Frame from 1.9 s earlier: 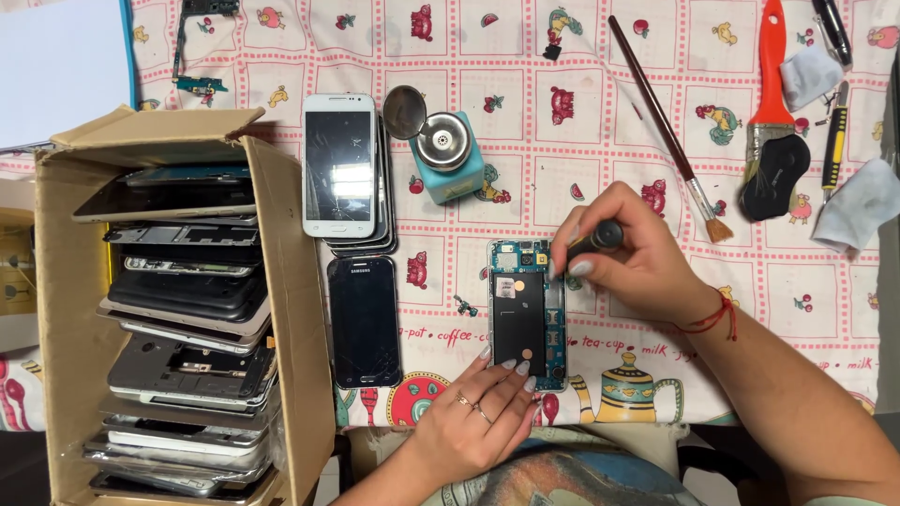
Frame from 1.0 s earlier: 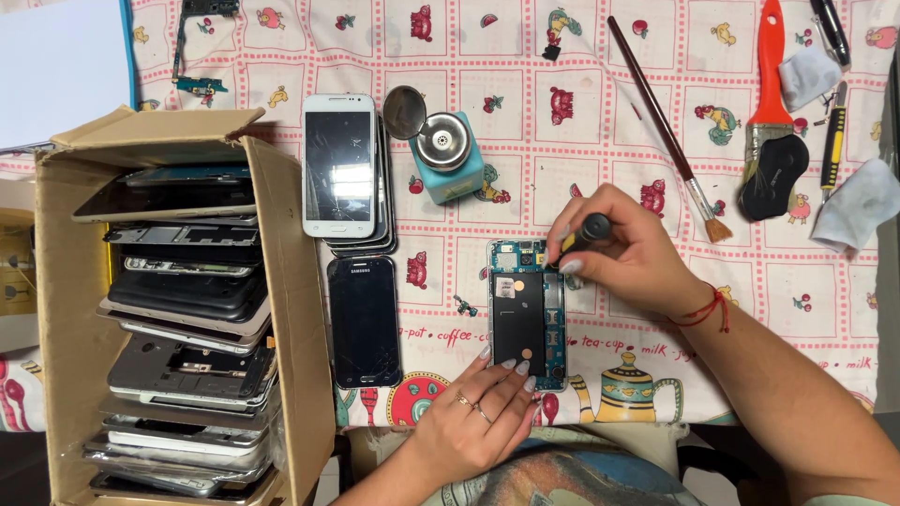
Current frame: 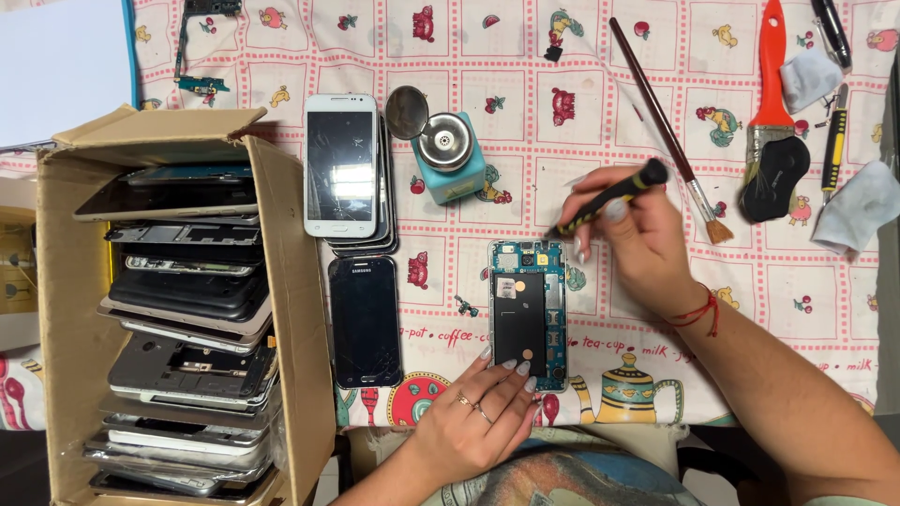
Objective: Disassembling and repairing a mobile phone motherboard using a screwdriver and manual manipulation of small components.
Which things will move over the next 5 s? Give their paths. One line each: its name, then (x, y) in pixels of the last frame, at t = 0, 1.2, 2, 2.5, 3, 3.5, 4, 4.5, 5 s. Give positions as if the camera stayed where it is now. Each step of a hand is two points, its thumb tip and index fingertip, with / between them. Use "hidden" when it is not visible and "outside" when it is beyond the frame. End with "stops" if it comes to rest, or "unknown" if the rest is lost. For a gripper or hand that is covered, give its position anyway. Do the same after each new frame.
black and yellow precision screwdriver: (607, 200) (614, 174) (629, 173) (620, 199) (622, 196) (628, 195) (622, 195) (620, 185) (592, 192)
right hand: (609, 207)/(585, 192) (603, 168)/(603, 168) (616, 167)/(620, 163) (597, 177)/(604, 192) (604, 177)/(612, 187) (611, 177)/(618, 186) (600, 184)/(606, 191) (614, 163)/(616, 172) (583, 183)/(587, 187)

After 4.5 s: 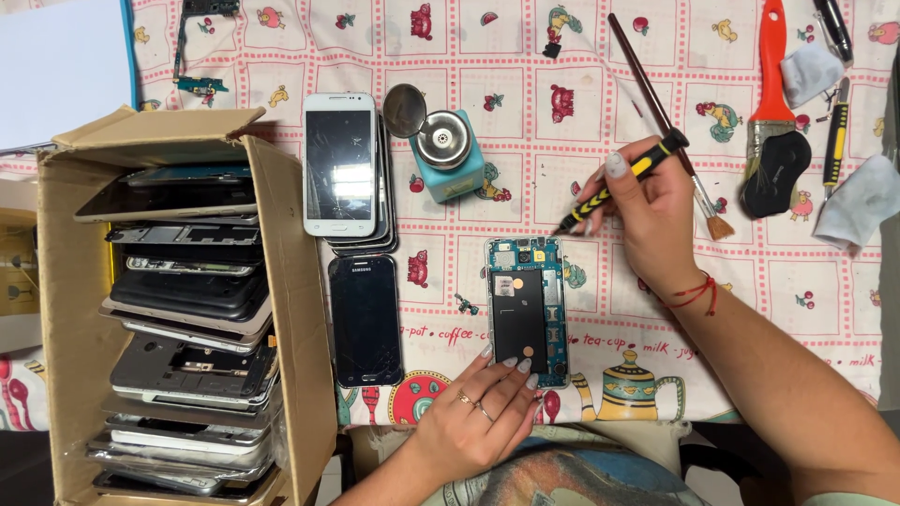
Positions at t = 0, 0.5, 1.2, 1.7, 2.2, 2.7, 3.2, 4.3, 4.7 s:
black and yellow precision screwdriver: (620, 183) (592, 191) (592, 189) (594, 191) (606, 208) (598, 223) (572, 264) (556, 262) (557, 244)
opened phone with exposed blue motherboard: (527, 313) (537, 320) (547, 329) (548, 330) (555, 338) stops
left hand: (541, 410)/(532, 390) (539, 410)/(525, 398) (561, 427)/(535, 382) (557, 419)/(531, 384) (565, 437)/(513, 408) (562, 430)/(532, 387) stops
right hand: (613, 162)/(616, 170) (582, 181)/(586, 185) (585, 167)/(595, 182) (589, 165)/(596, 181) (590, 211)/(597, 199) (578, 234)/(585, 213) (556, 275)/(521, 240) (564, 264)/(519, 265) (567, 254)/(541, 253)

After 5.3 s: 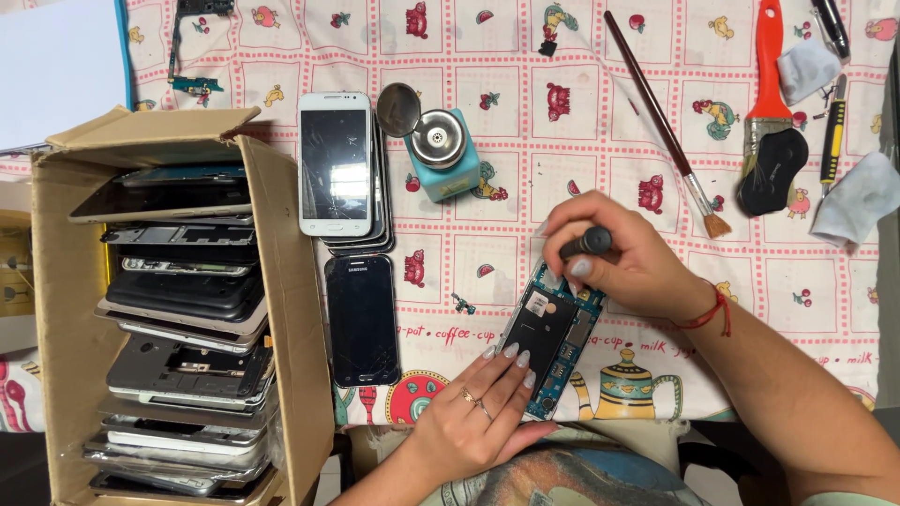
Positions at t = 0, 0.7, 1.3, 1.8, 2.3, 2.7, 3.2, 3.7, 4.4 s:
black and yellow precision screwdriver: (582, 246) (578, 234) (560, 245) (563, 241) (584, 231) (585, 234) (593, 243) (583, 241) (582, 244)
right hand: (572, 263)/(552, 235) (572, 245)/(549, 239) (563, 253)/(526, 243) (565, 253)/(531, 234) (583, 245)/(552, 223) (583, 251)/(558, 221) (575, 263)/(587, 229) (574, 260)/(571, 241) (568, 262)/(579, 238)

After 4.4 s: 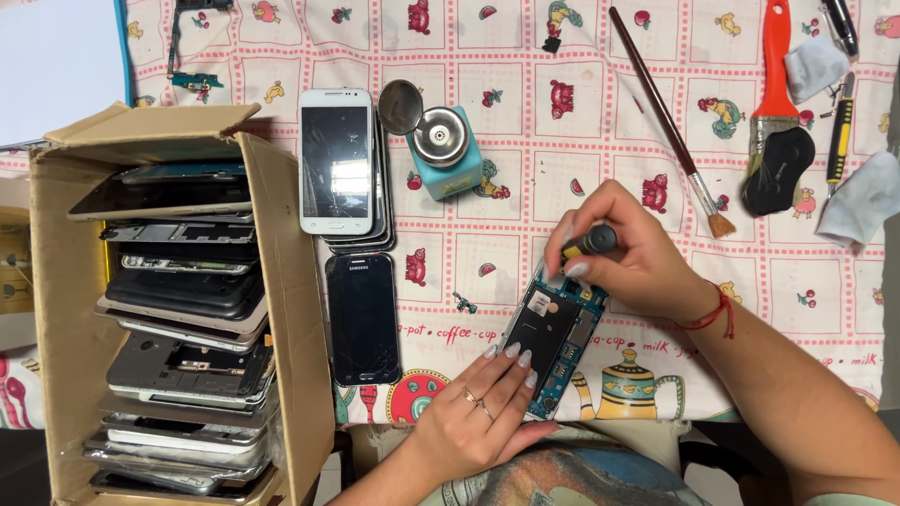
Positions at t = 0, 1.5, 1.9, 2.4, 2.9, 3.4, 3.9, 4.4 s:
black and yellow precision screwdriver: (585, 245) (594, 230) (601, 229) (577, 228) (587, 212) (635, 161) (644, 162) (585, 236)
right hand: (570, 263)/(582, 238) (581, 249)/(596, 220) (573, 252)/(595, 220) (572, 241)/(572, 227) (588, 216)/(567, 208) (637, 140)/(646, 147) (637, 145)/(650, 148) (570, 242)/(567, 234)

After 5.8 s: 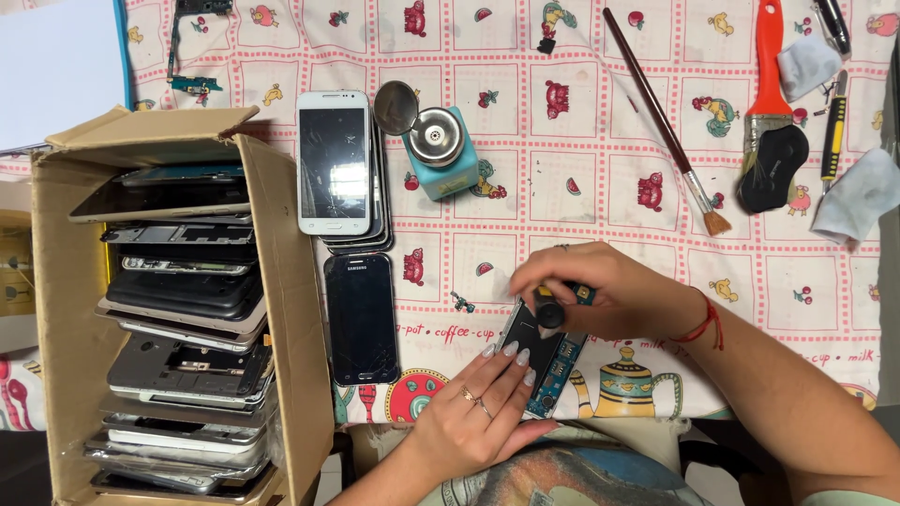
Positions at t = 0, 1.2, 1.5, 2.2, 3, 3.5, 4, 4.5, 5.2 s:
black and yellow precision screwdriver: (546, 305) (546, 247) (547, 245) (551, 241) (552, 245) (551, 246) (549, 247) (544, 241) (553, 251)
opened phone with exposed blue motherboard: (544, 339) (563, 334) stops
left hand: (561, 429)/(529, 385) (526, 348)/(522, 325) (600, 275)/(630, 248) (552, 230)/(575, 210) (548, 235)/(577, 222) (544, 240)/(577, 225) (552, 238)/(583, 222) (543, 232)/(573, 219) (555, 245)/(585, 231)
right hand: (538, 311)/(512, 295) (543, 265)/(518, 249) (538, 276)/(509, 242) (547, 273)/(552, 236) (547, 281)/(538, 204) (537, 286)/(536, 206) (540, 276)/(535, 239) (556, 272)/(545, 243) (537, 281)/(531, 232)

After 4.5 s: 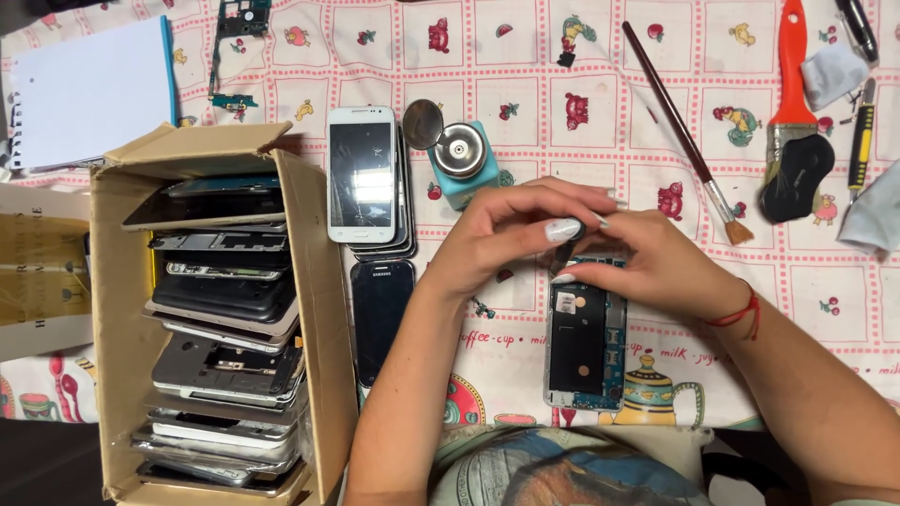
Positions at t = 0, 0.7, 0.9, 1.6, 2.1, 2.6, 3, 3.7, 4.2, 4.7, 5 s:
left hand: (568, 235)/(596, 223) (579, 248)/(608, 234) (582, 249)/(612, 236) (576, 240)/(605, 227) (584, 244)/(612, 229) (591, 247)/(618, 224) (581, 235)/(605, 217) (579, 232)/(602, 219) (591, 241)/(608, 212) (590, 241)/(606, 212) (575, 236)/(602, 222)
right hand: (578, 275)/(567, 246) (559, 283)/(553, 235) (577, 281)/(561, 250) (571, 290)/(561, 240) (567, 279)/(558, 226) (580, 268)/(586, 240) (575, 262)/(575, 221) (572, 278)/(561, 223) (581, 282)/(570, 250) (565, 270)/(563, 234) (578, 281)/(574, 223)

